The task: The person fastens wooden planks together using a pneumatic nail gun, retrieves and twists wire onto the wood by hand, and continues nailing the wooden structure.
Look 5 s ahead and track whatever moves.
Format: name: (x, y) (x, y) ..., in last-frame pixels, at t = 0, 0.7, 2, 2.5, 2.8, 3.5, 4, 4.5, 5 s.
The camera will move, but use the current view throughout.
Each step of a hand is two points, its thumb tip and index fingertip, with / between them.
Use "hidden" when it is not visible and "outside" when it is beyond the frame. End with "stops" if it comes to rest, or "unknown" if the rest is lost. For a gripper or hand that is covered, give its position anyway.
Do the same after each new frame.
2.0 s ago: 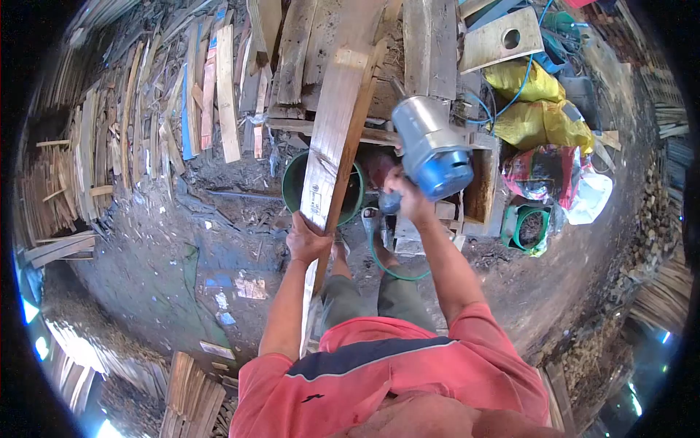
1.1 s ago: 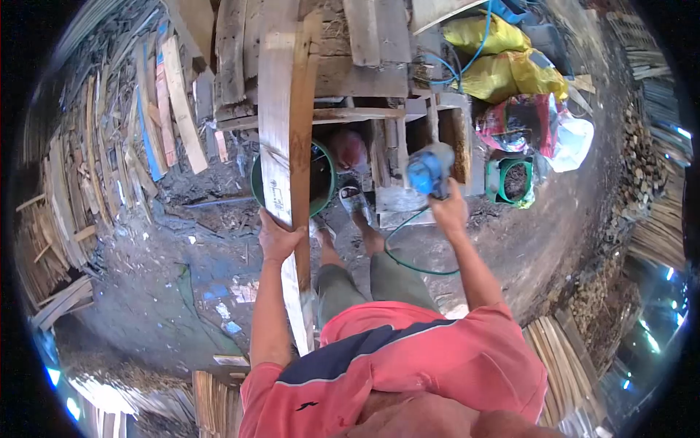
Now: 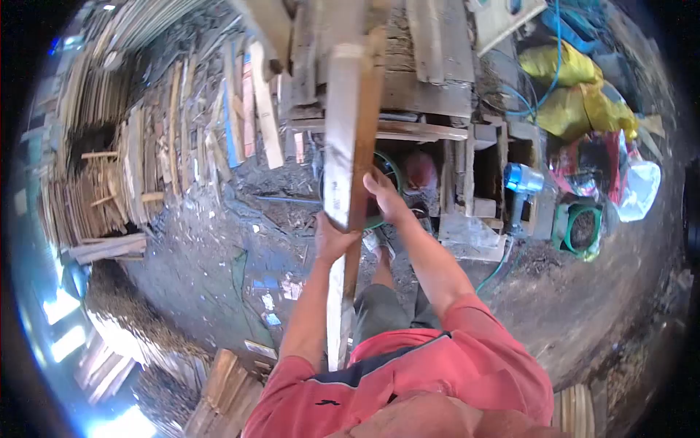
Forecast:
long wooden plank: (346, 192) (346, 349) (342, 313) (332, 313) (324, 312) (340, 270) stops
short piece of metal wire: hidden hidden hidden hidden hidden hidden (351, 169) (413, 211) (400, 227)
left hand: (357, 232)/(329, 211) (351, 369)/(328, 352) (331, 361)/(324, 340) (325, 351)/(316, 335) (334, 325)/(311, 309) (342, 285)/(322, 276) (345, 289)/(322, 278) stops
right hand: (367, 174)/(364, 167) (403, 284)/(395, 245) (329, 283)/(345, 273) (327, 276)/(342, 266) (374, 279)/(378, 276) (360, 169)/(360, 164) (364, 174)/(363, 172) (408, 229)/(406, 228) (385, 240)/(381, 233)

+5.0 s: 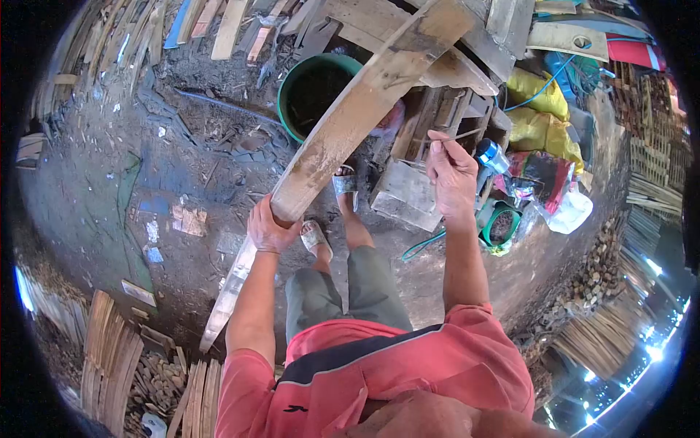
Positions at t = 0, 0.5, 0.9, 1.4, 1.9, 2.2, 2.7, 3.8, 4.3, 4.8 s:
short piece of metal wire: (462, 136) (421, 102) (394, 98) (388, 86) (386, 82) hidden hidden hidden hidden hidden
right hand: (432, 146)/(425, 137) (419, 123)/(424, 100) (401, 110)/(398, 109) (395, 94)/(390, 100) (384, 90)/(371, 98) (356, 98)/(367, 101) (346, 83)/(353, 87) (420, 149)/(427, 149) (476, 170)/(493, 169) (472, 180)/(484, 172)

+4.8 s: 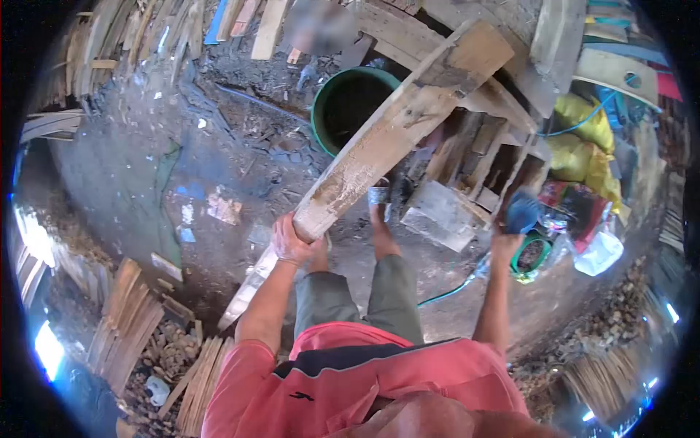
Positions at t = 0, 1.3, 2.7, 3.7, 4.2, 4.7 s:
long wooden plank: (322, 208) (312, 213) (297, 223) stops
blue and silver pneumatic nail gun: (522, 212) (359, 224) (411, 183) (424, 180) (418, 156) (415, 215)
left hand: (321, 235)/(292, 211) (312, 238)/(286, 214) stops
right hand: (498, 218)/(511, 211) (365, 242)/(377, 226) (389, 208)/(400, 215) (397, 209)/(414, 206) (396, 204)/(407, 200) (393, 253)/(405, 252)

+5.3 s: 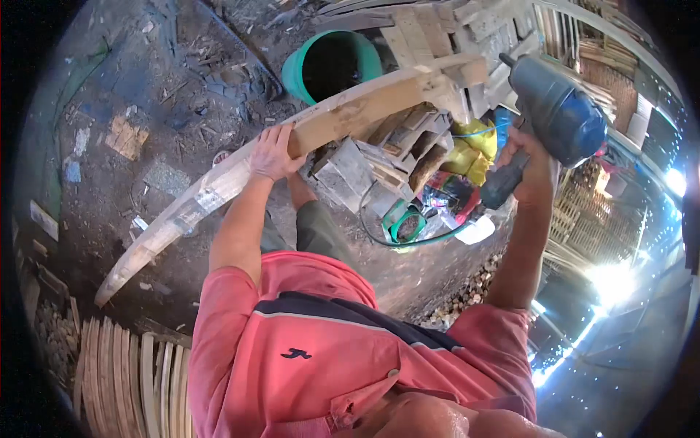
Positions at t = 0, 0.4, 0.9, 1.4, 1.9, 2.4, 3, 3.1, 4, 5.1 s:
long wooden plank: (302, 132) (302, 131) (302, 132) (303, 133) (310, 131) (315, 130) (300, 131) (298, 132) (161, 233) (146, 306)
blue and silver pneumatic nail gun: (552, 113) (490, 117) (472, 103) (472, 124) (462, 120) (411, 198) (418, 176) (423, 173) hidden hidden
left hand: (301, 153)/(290, 123) (301, 155)/(290, 123) (303, 155)/(290, 122) (302, 153)/(292, 123) (305, 152)/(294, 122) (306, 152)/(297, 121) (295, 155)/(279, 125) (295, 156)/(277, 126) (154, 275)/(165, 262) (150, 304)/(143, 288)
right hand: (507, 129)/(503, 141) (465, 136)/(467, 136) (454, 119)/(453, 123) (453, 137)/(452, 141) (449, 139)/(448, 142) (419, 203)/(422, 206) (419, 181)/(428, 179) (416, 175)/(425, 172) (186, 222)/(183, 194) (201, 316)/(191, 287)

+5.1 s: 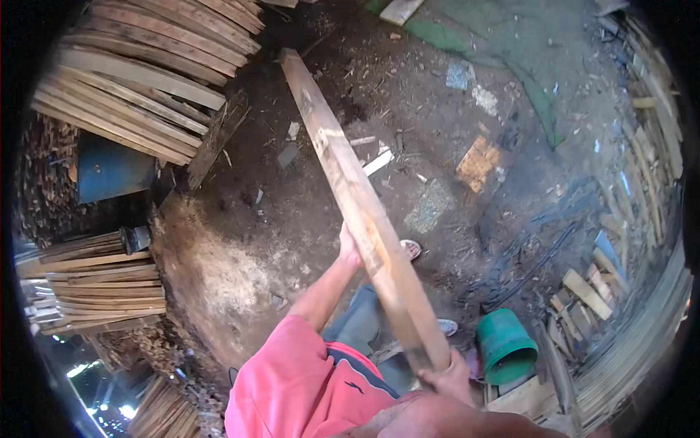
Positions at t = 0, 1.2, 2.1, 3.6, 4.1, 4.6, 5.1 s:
long wooden plank: (366, 224) (277, 193) (95, 220) hidden hidden outside (444, 420)
left hand: (348, 213)/(373, 208) (273, 164)/(299, 161) unknown
right hand: (422, 372)/(441, 351) (299, 420)/(342, 417) (261, 383)/(292, 370) unknown

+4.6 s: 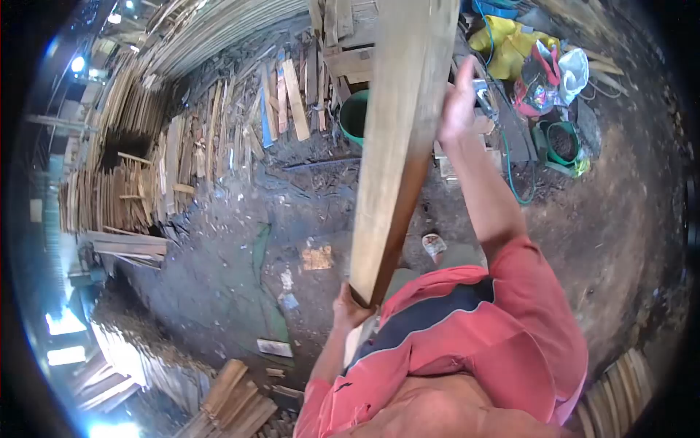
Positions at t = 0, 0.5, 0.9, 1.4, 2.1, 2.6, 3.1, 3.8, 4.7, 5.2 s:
long wooden plank: (388, 192) (365, 217) (377, 220) (383, 226) (361, 198) (361, 126) (361, 135) (361, 124) stops
blue and silver pneumatic nail gun: (481, 93) (481, 93) (481, 93) (481, 93) (481, 93) (481, 93) (476, 91) (468, 92) (381, 38) (413, 75)
left hand: (378, 305)/(352, 280) (336, 334)/(326, 323) (352, 322)/(351, 320) (371, 319)/(371, 314) (351, 193)/(335, 189) (377, 132)/(351, 129) (374, 143)/(346, 138) (370, 134)/(347, 129) stops
right hand: (455, 74)/(406, 77) (374, 178)/(356, 188) (373, 202)/(367, 212) (370, 209)/(366, 216) (367, 213)/(372, 216) (437, 127)/(439, 130) (469, 97)/(479, 84) (447, 103)/(452, 103) (366, 58)/(371, 59) (397, 86)/(401, 87)

